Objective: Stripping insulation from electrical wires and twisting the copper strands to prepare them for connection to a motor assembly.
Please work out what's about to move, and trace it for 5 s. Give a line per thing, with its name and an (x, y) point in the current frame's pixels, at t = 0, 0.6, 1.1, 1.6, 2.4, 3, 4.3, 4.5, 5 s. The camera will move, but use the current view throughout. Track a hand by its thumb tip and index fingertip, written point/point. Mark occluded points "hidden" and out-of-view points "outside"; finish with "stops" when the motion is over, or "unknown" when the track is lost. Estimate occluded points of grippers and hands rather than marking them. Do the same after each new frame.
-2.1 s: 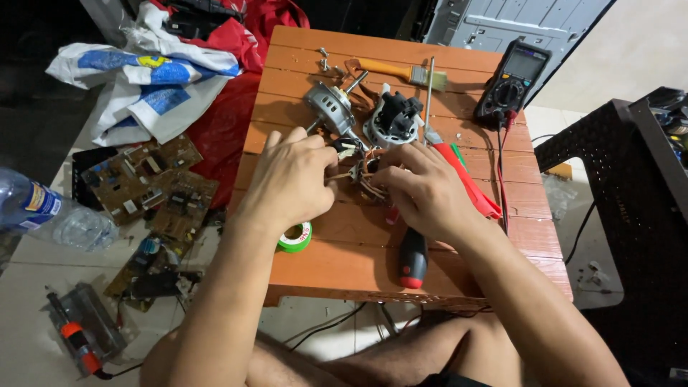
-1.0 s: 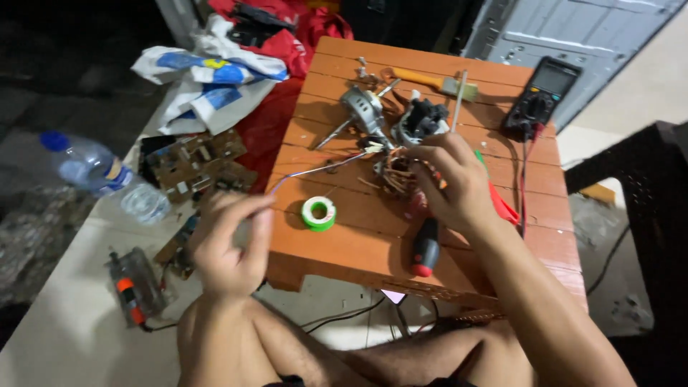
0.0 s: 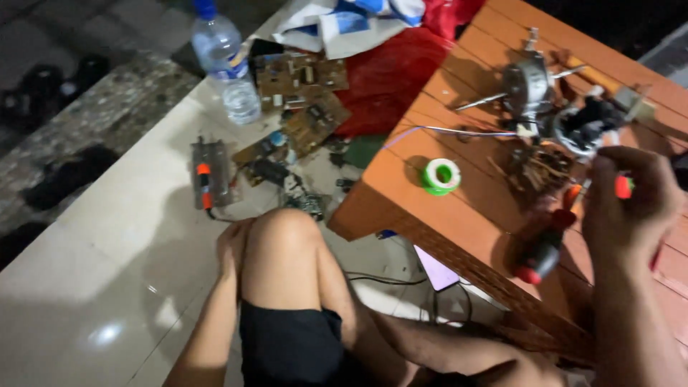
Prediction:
red utility knife: (625, 188) (625, 188) (625, 188) (625, 188) outside (679, 171) outside outside outside
left hand: (248, 224)/(252, 223) (330, 232)/(319, 223) (379, 285)/(373, 279) (380, 277)/(372, 272) (379, 273)/(371, 263) (376, 269)/(369, 264) (642, 241)/(637, 233) (628, 202)/(618, 202) (634, 201)/(627, 204)
right hand: (605, 167)/(609, 158) (645, 175)/(647, 167) outside (628, 373)/(638, 362) outside (641, 196)/(666, 184) outside outside outside

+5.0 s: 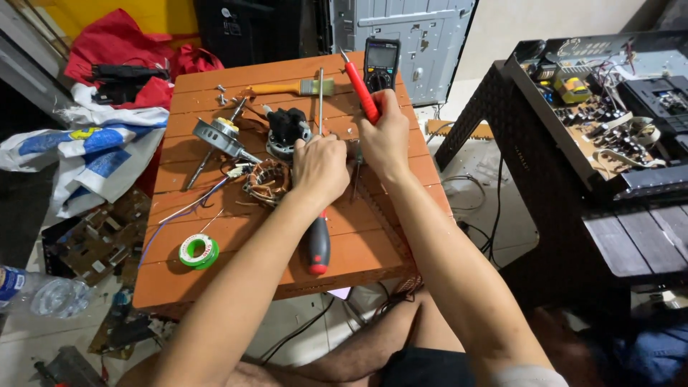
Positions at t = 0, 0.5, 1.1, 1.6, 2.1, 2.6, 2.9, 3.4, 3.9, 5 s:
red utility knife: (364, 96) (336, 115) (337, 147) (337, 147) (337, 147) (337, 147) (335, 149) (332, 125) (300, 274) (254, 316)
thin copper wire strand: hidden hidden (311, 122) (324, 132) (299, 129) (312, 141) hidden hidden hidden hidden
left hand: (338, 158)/(341, 160) (277, 98)/(279, 100) (309, 126)/(309, 123) (311, 140)/(321, 138) (303, 138)/(313, 136) (303, 147)/(310, 145) (268, 162)/(277, 156) (207, 317)/(212, 301) (181, 348)/(164, 337) (185, 325)/(189, 328)
right hand: (355, 114)/(367, 103) (343, 137)/(346, 112) (315, 131)/(312, 124) (334, 120)/(330, 118) (304, 134)/(297, 124) (345, 115)/(341, 115) (334, 144)/(343, 124) (343, 131)/(339, 125) (291, 281)/(291, 252) (246, 310)/(242, 291)

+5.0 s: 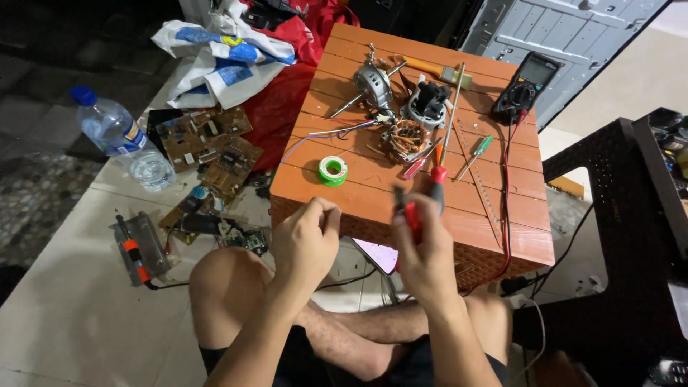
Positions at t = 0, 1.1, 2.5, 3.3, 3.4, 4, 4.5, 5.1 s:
red utility knife: (410, 224) (373, 232) (387, 225) (387, 220) (387, 219) (408, 230) (414, 226) (412, 225)
left hand: (334, 210)/(335, 214) (334, 208)/(332, 211) (336, 210)/(336, 210) (344, 204)/(340, 208) (343, 204)/(341, 208) (348, 206)/(345, 210) stops
right hand: (397, 218)/(401, 201) (365, 232)/(355, 211) (375, 223)/(362, 202) (379, 218)/(374, 191) (373, 220)/(376, 195) (362, 203)/(366, 198) (370, 204)/(373, 197) (367, 207)/(368, 196)

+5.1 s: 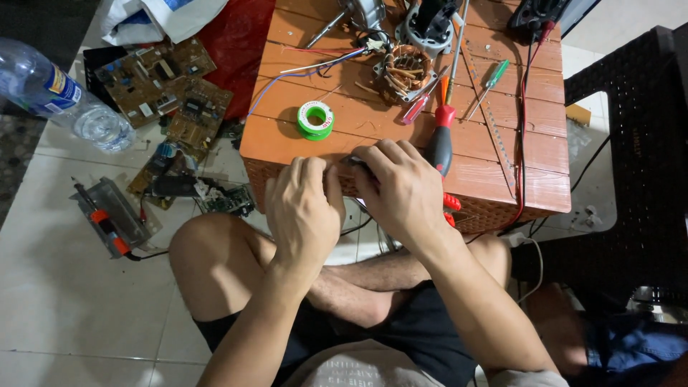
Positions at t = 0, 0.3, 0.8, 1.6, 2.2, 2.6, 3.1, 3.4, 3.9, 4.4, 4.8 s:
red utility knife: (411, 188) (410, 188) (407, 188) (401, 192) (398, 190) (405, 194) (390, 200) (392, 201) (409, 191) (409, 189) (402, 192)
thin copper wire strand: (339, 162) (338, 163) (332, 169) (328, 172) (329, 190) (322, 176) (325, 176) stops
left hand: (334, 163)/(328, 170) (334, 163)/(329, 169) (329, 170)/(326, 171) (321, 179)/(319, 177) (317, 194)/(321, 191) (313, 179)/(315, 181) (315, 180)/(317, 179) (322, 187)/(323, 185) (319, 201)/(322, 200) (320, 183)/(322, 184) (324, 185)/(325, 183)
right hand: (356, 167)/(357, 155) (354, 169)/(355, 160) (352, 165)/(354, 158) (345, 167)/(348, 166) (341, 167)/(346, 168) (352, 163)/(354, 159) (341, 173)/(343, 169) (344, 169)/(347, 176) (352, 173)/(357, 166) (358, 166)/(357, 157) (348, 172)/(345, 164)

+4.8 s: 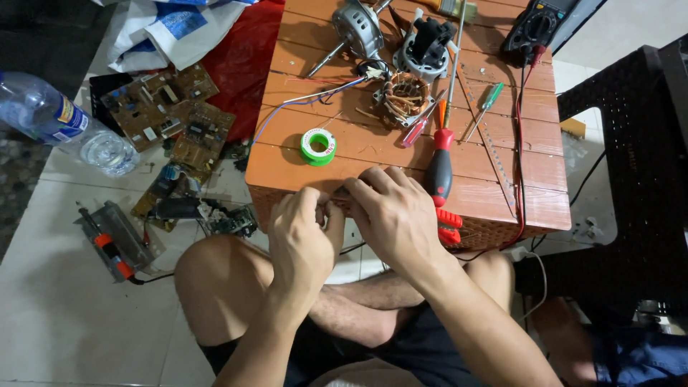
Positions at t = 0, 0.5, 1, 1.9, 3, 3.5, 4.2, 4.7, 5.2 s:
red utility knife: (404, 213) (405, 205) (406, 203) (407, 200) (400, 202) (399, 206) (399, 203) (435, 196) (405, 208)
left hand: (328, 206)/(328, 205) (326, 208)/(328, 206) (329, 205)/(330, 202) (320, 250)/(316, 254) (323, 203)/(325, 203) (323, 212)/(324, 210) (310, 263)/(308, 263) (306, 230)/(315, 220) (323, 198)/(322, 218)
right hand: (351, 194)/(348, 186) (353, 190)/(348, 183) (352, 187)/(349, 182) (355, 186)/(352, 173) (347, 188)/(342, 182) (343, 188)/(340, 184) (346, 190)/(342, 176) (392, 169)/(394, 147) (348, 190)/(346, 178)

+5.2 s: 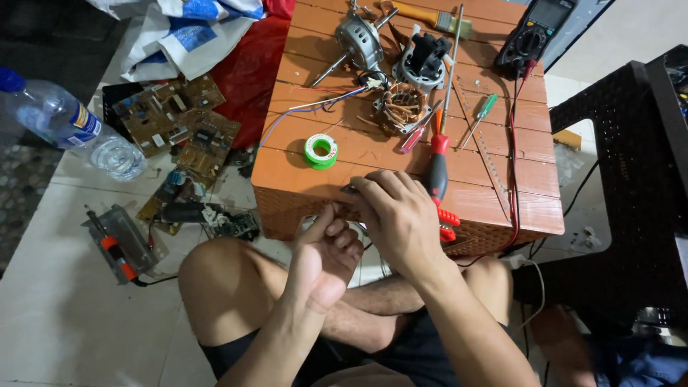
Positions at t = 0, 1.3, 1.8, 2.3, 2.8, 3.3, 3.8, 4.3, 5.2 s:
red utility knife: (406, 210) (461, 207) (408, 208) (399, 206) (403, 201) (405, 199) (408, 196) (423, 188) (404, 183)
long screwdriver with red and black handle: (442, 125) (459, 128) (482, 134) stops
left hand: (328, 201)/(327, 221) (326, 198)/(331, 202) (325, 197)/(329, 204) (328, 196)/(333, 210) (332, 200)/(325, 215) (334, 223)/(333, 226) (344, 287)/(346, 278) (336, 210)/(343, 207) (336, 213)/(340, 209)
right hand: (353, 193)/(351, 181) (426, 172)/(429, 161) (361, 193)/(353, 187) (349, 190)/(341, 188) (351, 191)/(348, 190) (354, 190)/(351, 189) (357, 187)/(355, 180) (373, 178)/(363, 172) (352, 189)/(348, 186)

